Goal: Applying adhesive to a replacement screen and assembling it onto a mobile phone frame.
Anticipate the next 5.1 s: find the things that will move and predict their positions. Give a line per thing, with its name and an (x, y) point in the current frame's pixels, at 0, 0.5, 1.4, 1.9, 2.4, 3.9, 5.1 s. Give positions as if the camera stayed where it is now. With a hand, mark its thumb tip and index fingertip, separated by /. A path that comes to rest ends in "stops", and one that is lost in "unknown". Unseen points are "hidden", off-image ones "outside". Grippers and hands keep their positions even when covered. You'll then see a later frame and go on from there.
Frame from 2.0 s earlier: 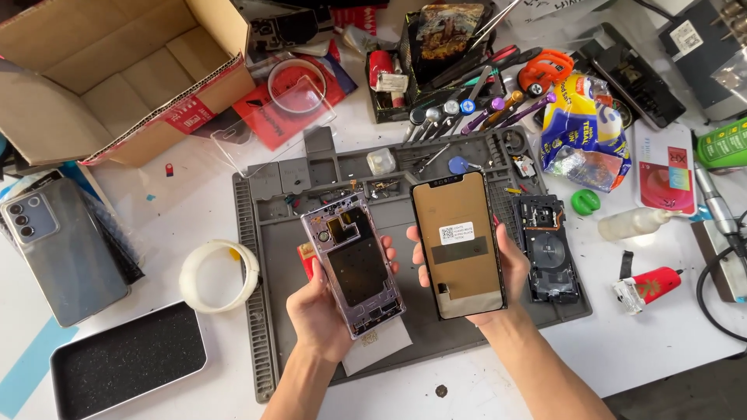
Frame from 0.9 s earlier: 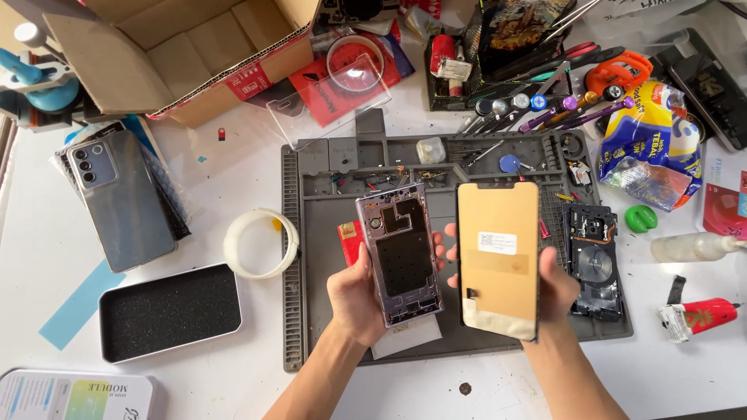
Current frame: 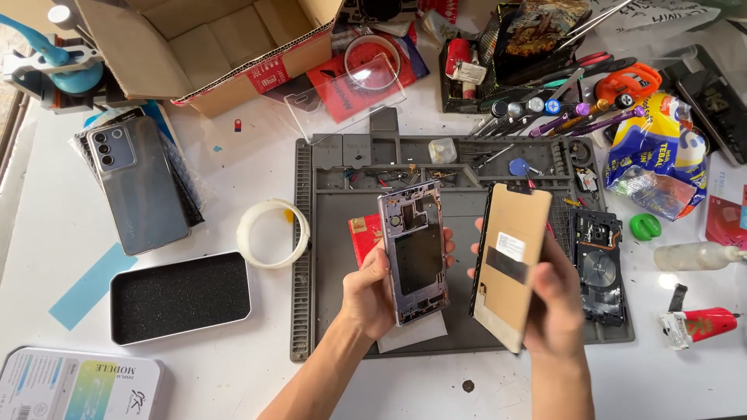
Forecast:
lavender phone frame: (413, 252) (415, 250) (412, 245) (437, 257) (410, 244) (406, 245) (430, 246)
replacement screen with tan backing: (511, 265) (459, 258) (517, 259) (490, 251) (519, 236) (509, 234) (456, 244)
left hand: (385, 255)/(437, 223) (390, 256)/(417, 240) (374, 248)/(437, 220) (430, 285)/(436, 231) (393, 255)/(413, 220) (382, 248)/(416, 223) (427, 254)/(426, 215)
right hand: (538, 270)/(511, 212) (441, 272)/(475, 222) (547, 256)/(516, 209) (495, 267)/(499, 218) (553, 255)/(506, 204) (551, 242)/(499, 200) (461, 256)/(454, 220)

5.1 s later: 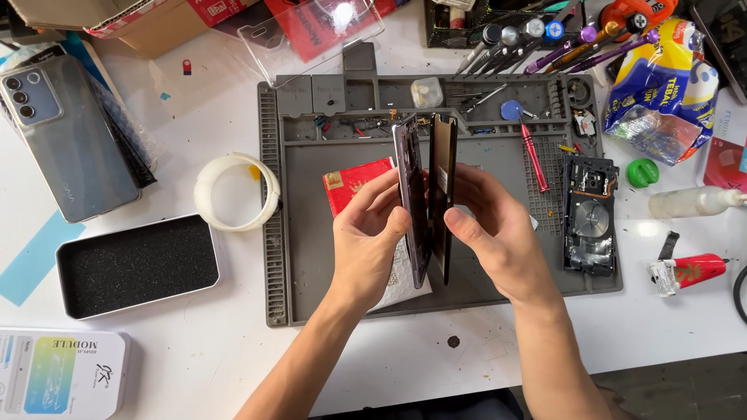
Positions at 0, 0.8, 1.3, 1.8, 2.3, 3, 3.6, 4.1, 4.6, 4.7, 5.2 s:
lavender phone frame: (412, 202) (433, 197) (426, 200) (426, 205) (428, 207) (425, 206) (396, 192) (387, 207) (379, 191) (370, 207) (326, 272)
replacement screen with tan backing: (442, 198) (447, 197) (437, 199) (432, 205) (431, 207) (429, 206) (396, 192) (383, 207) (379, 191) (369, 209) (322, 320)
left hand: (408, 211)/(408, 167) (443, 194)/(424, 161) (433, 194)/(417, 165) (432, 201)/(413, 168) (435, 201)/(413, 174) (436, 207)/(418, 167) (418, 196)/(404, 176) (399, 224)/(394, 224) (412, 207)/(389, 195) (396, 225)/(368, 206) (354, 327)/(344, 272)
right hand: (447, 211)/(440, 171) (446, 207)/(446, 164) (435, 210)/(440, 165) (428, 213)/(436, 167) (428, 220)/(439, 172) (420, 228)/(438, 197) (453, 241)/(467, 195) (422, 290)/(431, 247) (451, 252)/(464, 227) (440, 262)/(474, 234) (426, 343)/(437, 329)

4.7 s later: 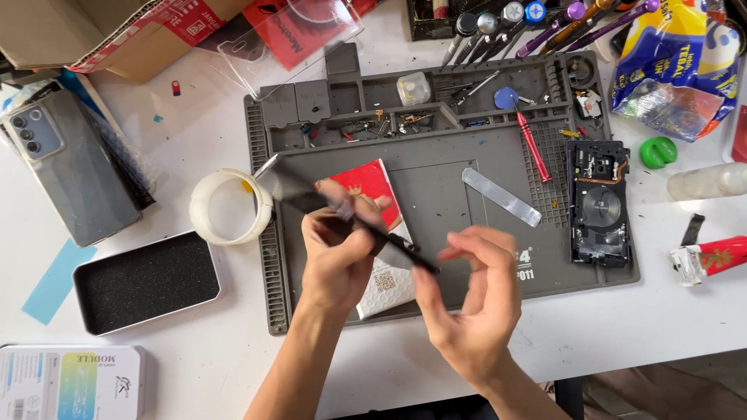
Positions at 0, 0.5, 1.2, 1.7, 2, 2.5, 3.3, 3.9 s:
lavender phone frame: (348, 217) (291, 292) (308, 275) (315, 284) (311, 288) (336, 307) (344, 318) (343, 311)
replacement screen with tan backing: (347, 219) (288, 341) (304, 313) hidden hidden hidden hidden hidden
red precision screwdriver: (533, 146) (533, 146) (533, 146) (530, 140) (627, 181) (514, 364) (550, 345) (481, 364)
left hand: (375, 233)/(346, 217) (313, 350)/(303, 294) (337, 329)/(323, 262) (329, 344)/(323, 260) (321, 345)/(319, 266) (315, 287)/(332, 292) (317, 300)/(340, 310) (330, 305)/(341, 301)
right hand: (422, 269)/(454, 239) (404, 357)/(413, 341) (409, 339)/(414, 326) (530, 159)/(530, 127) (636, 182)/(615, 155) (560, 399)/(542, 377) (517, 366)/(505, 351) (503, 390)/(499, 379)

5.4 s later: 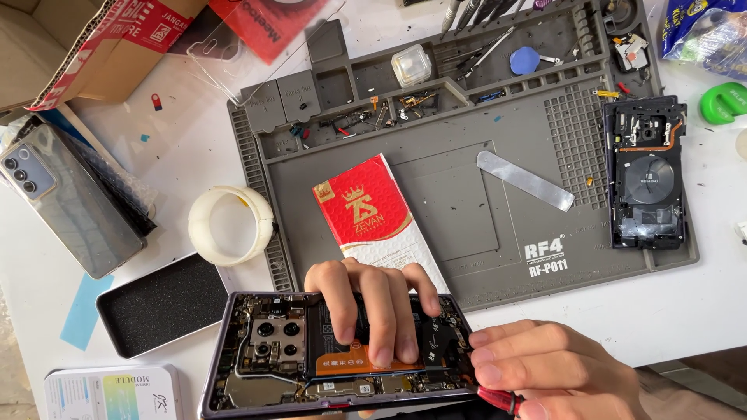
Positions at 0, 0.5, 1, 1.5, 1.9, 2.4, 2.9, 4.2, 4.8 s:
lavender phone frame: (341, 352) (355, 281) (354, 280) (373, 255) (380, 243) (367, 296) (380, 284) (468, 274) (487, 259)
replacement screen with tan backing: hidden (355, 284) (352, 288) (373, 258) (378, 246) (366, 306) (378, 288) (466, 281) (493, 263)
red precision screwdriver: (502, 400) (641, 323) (591, 186) (722, 194) (705, 193) stops
left hand: (311, 337)/(341, 338) (400, 299)/(346, 271) (362, 321)/(350, 262) (425, 284)/(380, 255) (429, 270)/(412, 265) (397, 343)/(371, 288) (443, 332)/(410, 295) (462, 287)/(463, 258) (481, 288)/(451, 297)
right hand: outside/(528, 411) (612, 314)/(560, 314) (578, 198)/(599, 216) (709, 202)/(724, 211) (548, 256)/(548, 230) (451, 330)/(446, 325) (454, 318)/(461, 305) (519, 235)/(518, 217) (559, 244)/(577, 181)

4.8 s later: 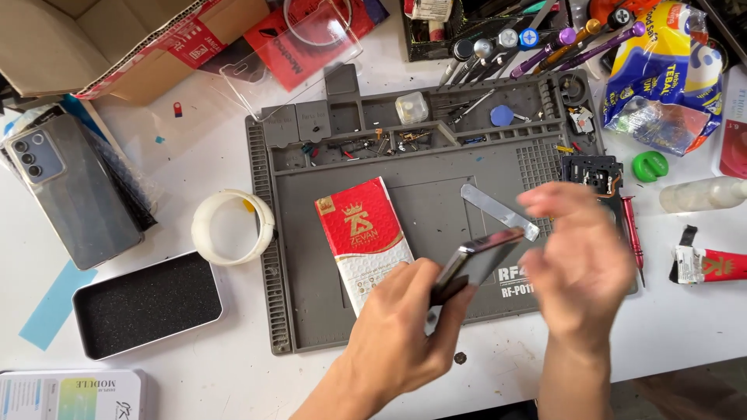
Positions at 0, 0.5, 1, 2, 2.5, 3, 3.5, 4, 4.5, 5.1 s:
lavender phone frame: (470, 268) (466, 291) (471, 299) (454, 293) (459, 298) (462, 297) (460, 288) (432, 289) (432, 307) (446, 271)
replacement screen with tan backing: (475, 272) (472, 301) (478, 306) (459, 301) (459, 299) (459, 296) (460, 294) (431, 294) (429, 316) (443, 277)
left hand: (464, 293)/(439, 300) (458, 300)/(449, 304) (462, 307)/(445, 320) (454, 290)/(443, 295) (456, 289)/(449, 296) (447, 297)/(455, 290) (464, 306)/(440, 298) (458, 313)/(446, 302) (450, 299)/(449, 296) (453, 298)/(436, 295)
right hand: (528, 254)/(541, 207) (496, 303)/(496, 263) (514, 298)/(508, 275) (491, 287)/(487, 269) (496, 317)/(489, 295) (490, 333)/(508, 332) (507, 294)/(511, 247) (482, 311)/(488, 288) (485, 334)/(486, 325) (507, 275)/(504, 255)

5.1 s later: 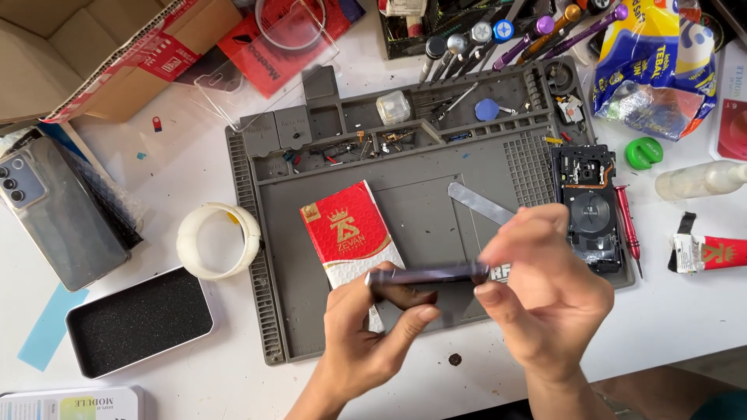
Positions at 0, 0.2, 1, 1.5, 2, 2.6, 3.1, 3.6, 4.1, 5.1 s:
lavender phone frame: (426, 280) (388, 266) (359, 269) (357, 247) (416, 226) (510, 268) (497, 269) (494, 274) (462, 280) (392, 256)
replacement screen with tan backing: (423, 287) (388, 269) (356, 271) (357, 247) (421, 225) (526, 282) (512, 278) (510, 283) hidden hidden
red and white Zevan packet: (357, 257) (357, 257) (357, 257) (357, 257) (357, 257) (357, 257) (357, 257) (357, 257) (357, 257) (377, 260)
left hand: (434, 308)/(417, 304) (384, 265)/(369, 281) (334, 257)/(348, 252) (342, 242)/(348, 240) (432, 246)/(407, 267) (462, 349)/(427, 342) (424, 351)/(425, 354) (414, 345)/(422, 350) (449, 365)/(451, 367) (338, 285)/(322, 251)
right hand: (486, 285)/(485, 261) (495, 286)/(513, 234) (423, 344)/(434, 326) (451, 296)/(449, 289) (410, 301)/(435, 234) (435, 315)/(482, 241) (436, 306)/(479, 242) (445, 315)/(481, 246) (525, 304)/(441, 244) (394, 261)/(414, 240)

